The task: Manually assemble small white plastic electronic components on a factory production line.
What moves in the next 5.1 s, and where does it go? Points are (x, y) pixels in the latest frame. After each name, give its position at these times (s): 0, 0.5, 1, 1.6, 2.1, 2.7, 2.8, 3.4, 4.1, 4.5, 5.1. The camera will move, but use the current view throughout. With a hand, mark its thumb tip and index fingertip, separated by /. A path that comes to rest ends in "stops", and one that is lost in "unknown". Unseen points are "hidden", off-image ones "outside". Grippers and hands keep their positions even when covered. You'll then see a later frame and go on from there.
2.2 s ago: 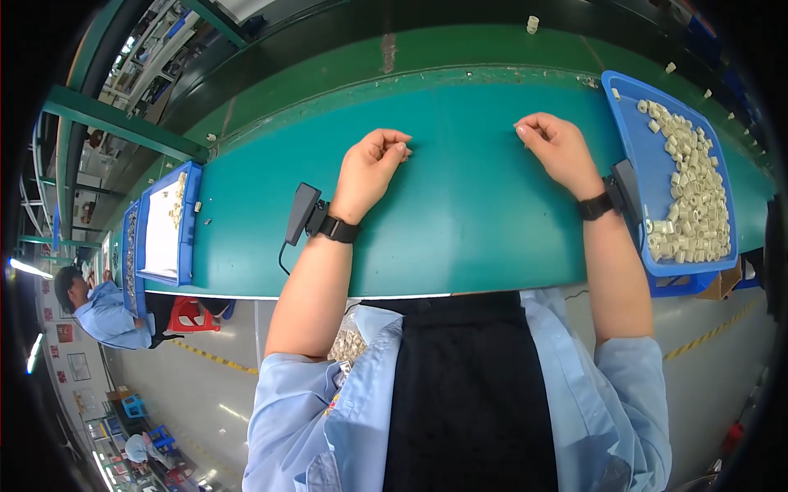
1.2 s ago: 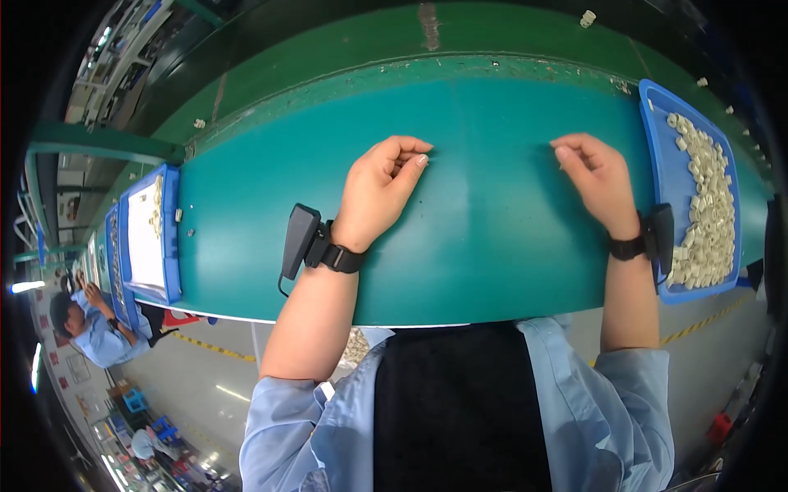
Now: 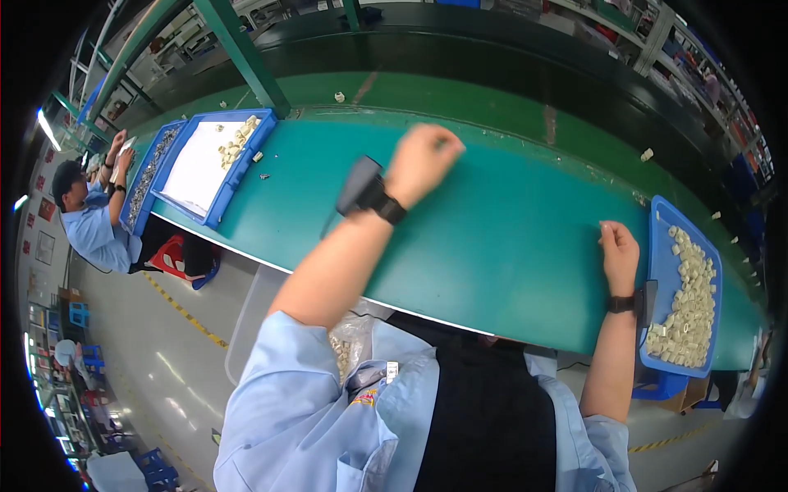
white switch core with metal contacts 1: (339, 97) (342, 96) (401, 106) (521, 253) (538, 283) (547, 286) (548, 287) (532, 281) (527, 283) (527, 287) (529, 300)
white cylindrical plastic cap 1: hidden hidden hidden hidden (674, 271) (612, 289) (607, 286) (585, 268) (571, 283) (564, 287) (550, 301)
left hand: (459, 148)/(451, 143) (349, 95)/(331, 93) (403, 112)/(395, 111) (500, 262)/(503, 243) (521, 295)/(520, 277) (539, 299)/(544, 278) (539, 302)/(545, 280) (529, 296)/(532, 274) (528, 297)/(530, 275) (518, 294)/(525, 279) (520, 297)/(522, 291)
right hand: (604, 226)/(599, 226) (600, 223)/(596, 226) (620, 225)/(614, 221) (692, 290)/(689, 295) (669, 271)/(677, 269) (617, 298)/(607, 268) (613, 302)/(601, 271) (594, 270)/(577, 255) (586, 283)/(570, 264) (557, 300)/(559, 276) (537, 314)/(553, 291)

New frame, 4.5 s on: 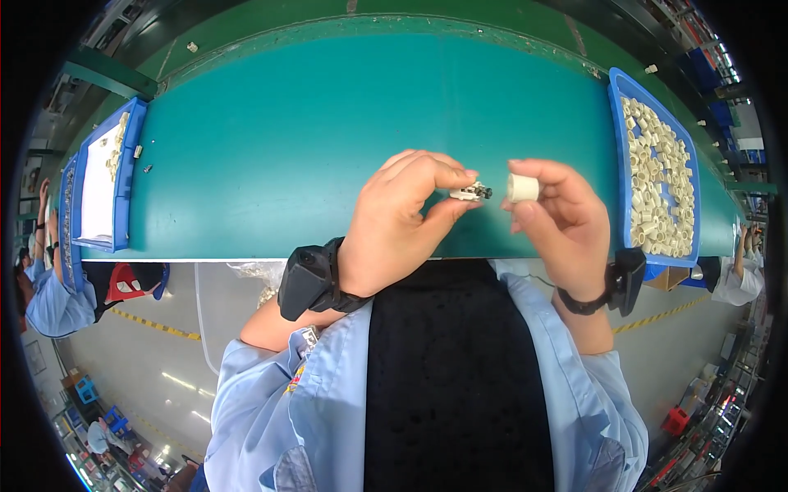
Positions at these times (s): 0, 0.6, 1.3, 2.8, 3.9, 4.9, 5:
white switch core with metal contacts 1: (470, 192) (478, 208) (472, 206) hidden (602, 21) stops
white cylindrical plastic cap 1: (522, 188) (503, 217) (484, 205) outside (610, 19) stops
white switch core with metal contacts 2: (192, 47) (192, 47) (192, 47) (192, 47) (339, 4) (621, 191) (609, 185)
white cylindrical plastic cap 2: hidden hidden hidden hidden hidden (596, 180) (572, 183)
left hand: (461, 203)/(464, 183) (463, 208)/(463, 202) (463, 204)/(457, 199) (386, 81)/(381, 68) (343, 16)/(336, 12) (510, 202)/(524, 170) (507, 198)/(519, 164)
right hand: (515, 206)/(512, 173) (491, 228)/(507, 194) (480, 223)/(491, 187) (507, 8)/(516, 1) (659, 190)/(665, 178) (614, 188)/(601, 162) (584, 193)/(574, 163)

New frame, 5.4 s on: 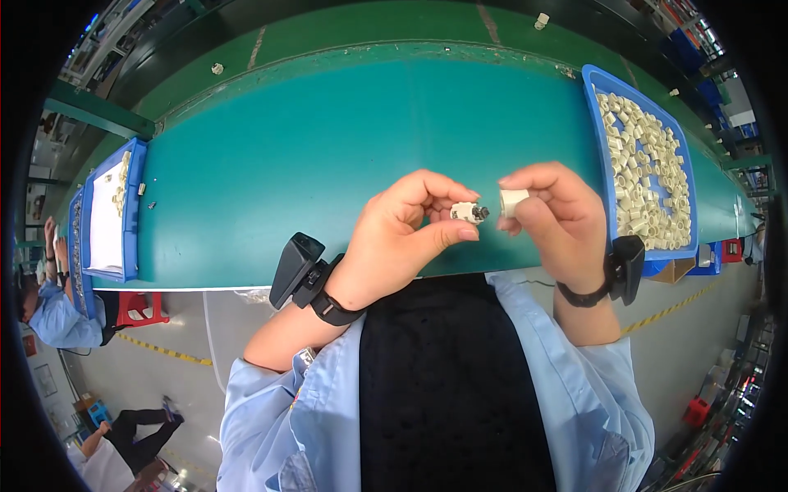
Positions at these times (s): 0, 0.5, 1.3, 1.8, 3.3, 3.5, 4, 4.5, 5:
white switch core with metal contacts 2: (468, 213) (465, 218) (448, 223) (450, 190) (549, 28) stops
white cylindrical plastic cap 2: (513, 202) (495, 215) (477, 224) (485, 186) (553, 21) stops
white switch core with metal contacts 3: (217, 69) (217, 69) (217, 69) (217, 69) (413, 123) (439, 164) (464, 185) (474, 223) (446, 217)
white cylindrical plastic cap 3: hidden hidden hidden hidden hidden hidden (629, 163) (533, 201) (496, 205)
left hand: (471, 229)/(471, 198) (460, 229)/(448, 217) (445, 236)/(434, 235) (441, 201)/(432, 160) (415, 141)/(418, 119) (437, 182)/(442, 160) (454, 202)/(461, 175) (473, 236)/(472, 209) (455, 228)/(458, 202)
right hand: (522, 204)/(513, 184) (491, 214)/(499, 198) (474, 241)/(470, 205) (461, 198)/(462, 175) (620, 161)/(620, 150) (613, 164)/(618, 152) (632, 171)/(627, 150) (543, 204)/(528, 181) (497, 230)/(499, 199)

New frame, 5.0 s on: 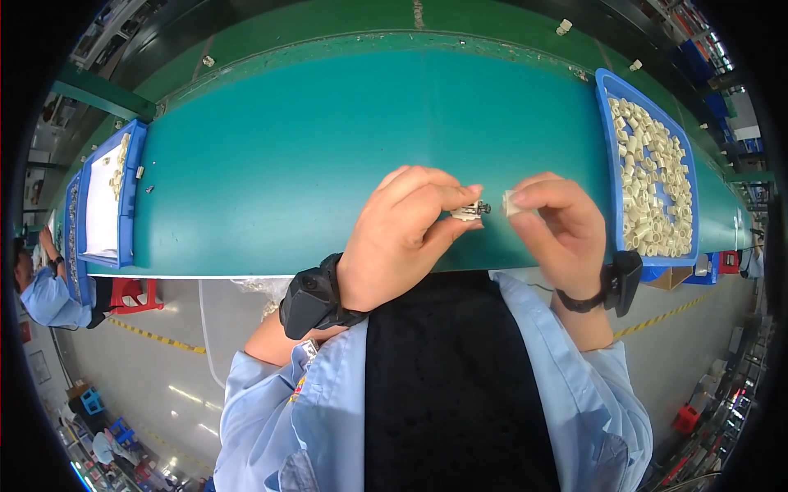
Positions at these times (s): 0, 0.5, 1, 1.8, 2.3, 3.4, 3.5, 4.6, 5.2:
white switch core with metal contacts 3: (470, 210) (464, 214) (463, 222) (464, 227) (461, 210) (496, 7) (496, 6) (562, 29) (562, 29)
white cylindrical plastic cap 3: (512, 202) (495, 215) (489, 226) (485, 227) (491, 210) outside outside (567, 24) (567, 24)
white switch core with metal contacts 4: (208, 60) (208, 60) (208, 60) (208, 60) (208, 60) (282, 29) (285, 28) (464, 199) (480, 214)
white cylindrical plastic cap 4: hidden hidden hidden hidden hidden hidden hidden (661, 167) (549, 205)
left hand: (467, 223)/(473, 195) (464, 230)/(471, 201) (456, 232)/(462, 204) (460, 236)/(465, 216) (459, 228)/(454, 164) (302, 29)/(294, 27) (305, 30)/(297, 28) (455, 210)/(458, 187) (474, 230)/(480, 197)
right hand: (511, 226)/(516, 195) (493, 235)/(495, 201) (490, 241)/(492, 209) (482, 246)/(481, 214) (481, 233)/(474, 197) (502, 12)/(513, 6) (504, 6)/outside (644, 168)/(646, 151) (550, 210)/(532, 180)

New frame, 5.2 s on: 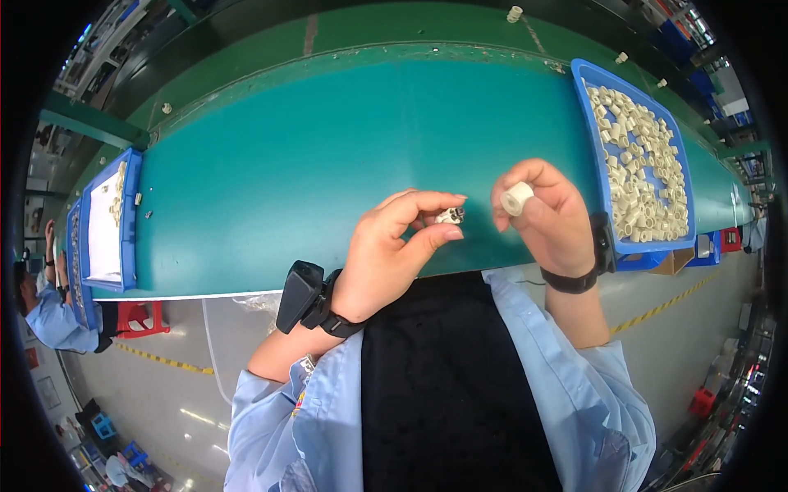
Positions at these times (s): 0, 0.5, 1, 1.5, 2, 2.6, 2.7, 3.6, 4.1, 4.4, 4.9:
white switch core with metal contacts 4: (451, 215) (438, 220) (439, 222) (438, 240) (430, 222) outside outside (519, 19) stops
white cylindrical plastic cap 4: (517, 198) (481, 212) (479, 213) (467, 233) (456, 220) outside outside (522, 11) stops
white switch core with metal contacts 5: (166, 108) (166, 108) (166, 108) (166, 108) (166, 108) (166, 108) (178, 105) (344, 90) (442, 193) (456, 200) (431, 221)
white cylindrical plastic cap 5: hidden hidden hidden hidden hidden hidden hidden hidden (634, 155) (592, 176) (500, 205)
left hand: (455, 232)/(458, 199) (446, 231)/(449, 201) (440, 223)/(446, 210) (430, 228)/(431, 225) (427, 199)/(428, 198) (286, 74)/(272, 66) (237, 73)/(218, 68) (361, 110)/(361, 94) (437, 209)/(437, 181) (451, 216)/(452, 182) (451, 234)/(455, 199)
right hand: (526, 205)/(507, 177) (487, 222)/(482, 191) (481, 219)/(482, 190) (463, 259)/(465, 216) (452, 231)/(445, 202) outside (476, 7)/(483, 2) (627, 159)/(630, 147) (632, 157)/(630, 143) (594, 184)/(583, 156) (495, 220)/(480, 178)

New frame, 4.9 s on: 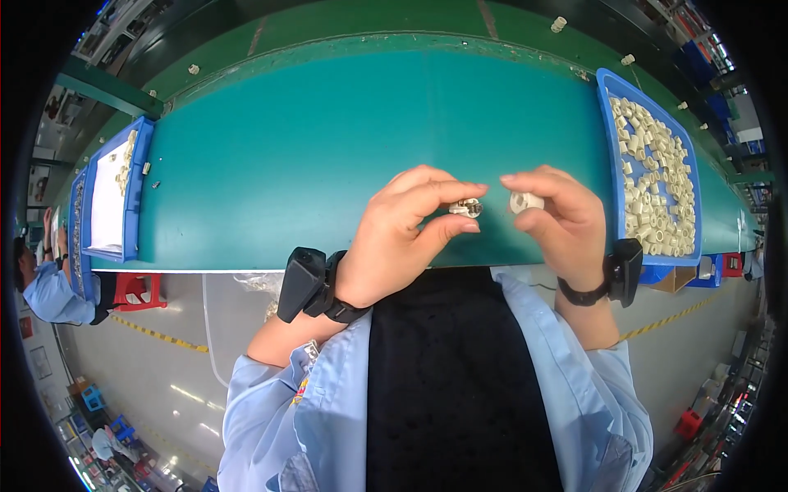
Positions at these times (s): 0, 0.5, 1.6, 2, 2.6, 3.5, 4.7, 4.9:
white switch core with metal contacts 5: (465, 208) (447, 201) (449, 214) (451, 69) (510, 45) (565, 30) stops
white cylindrical plastic cap 5: (526, 202) (493, 199) (482, 216) (486, 68) (527, 44) (569, 24) stops
white switch core with metal contacts 6: (193, 70) (193, 70) (193, 70) (193, 70) (246, 51) (440, 149) (462, 207) (456, 213)
white cylindrical plastic cap 6: hidden hidden hidden hidden hidden (623, 180) (515, 197) (506, 208)
left hand: (473, 226)/(480, 192) (451, 213)/(450, 191) (457, 228)/(450, 180) (429, 135)/(411, 68) (253, 52)/(231, 47) (427, 168)/(431, 144) (471, 224)/(474, 196) (467, 226)/(471, 201)
right hand: (518, 216)/(507, 173) (495, 220)/(492, 173) (471, 227)/(465, 195) (478, 80)/(471, 63) (517, 21)/(526, 18) (622, 183)/(627, 173) (522, 200)/(513, 177) (510, 220)/(507, 189)

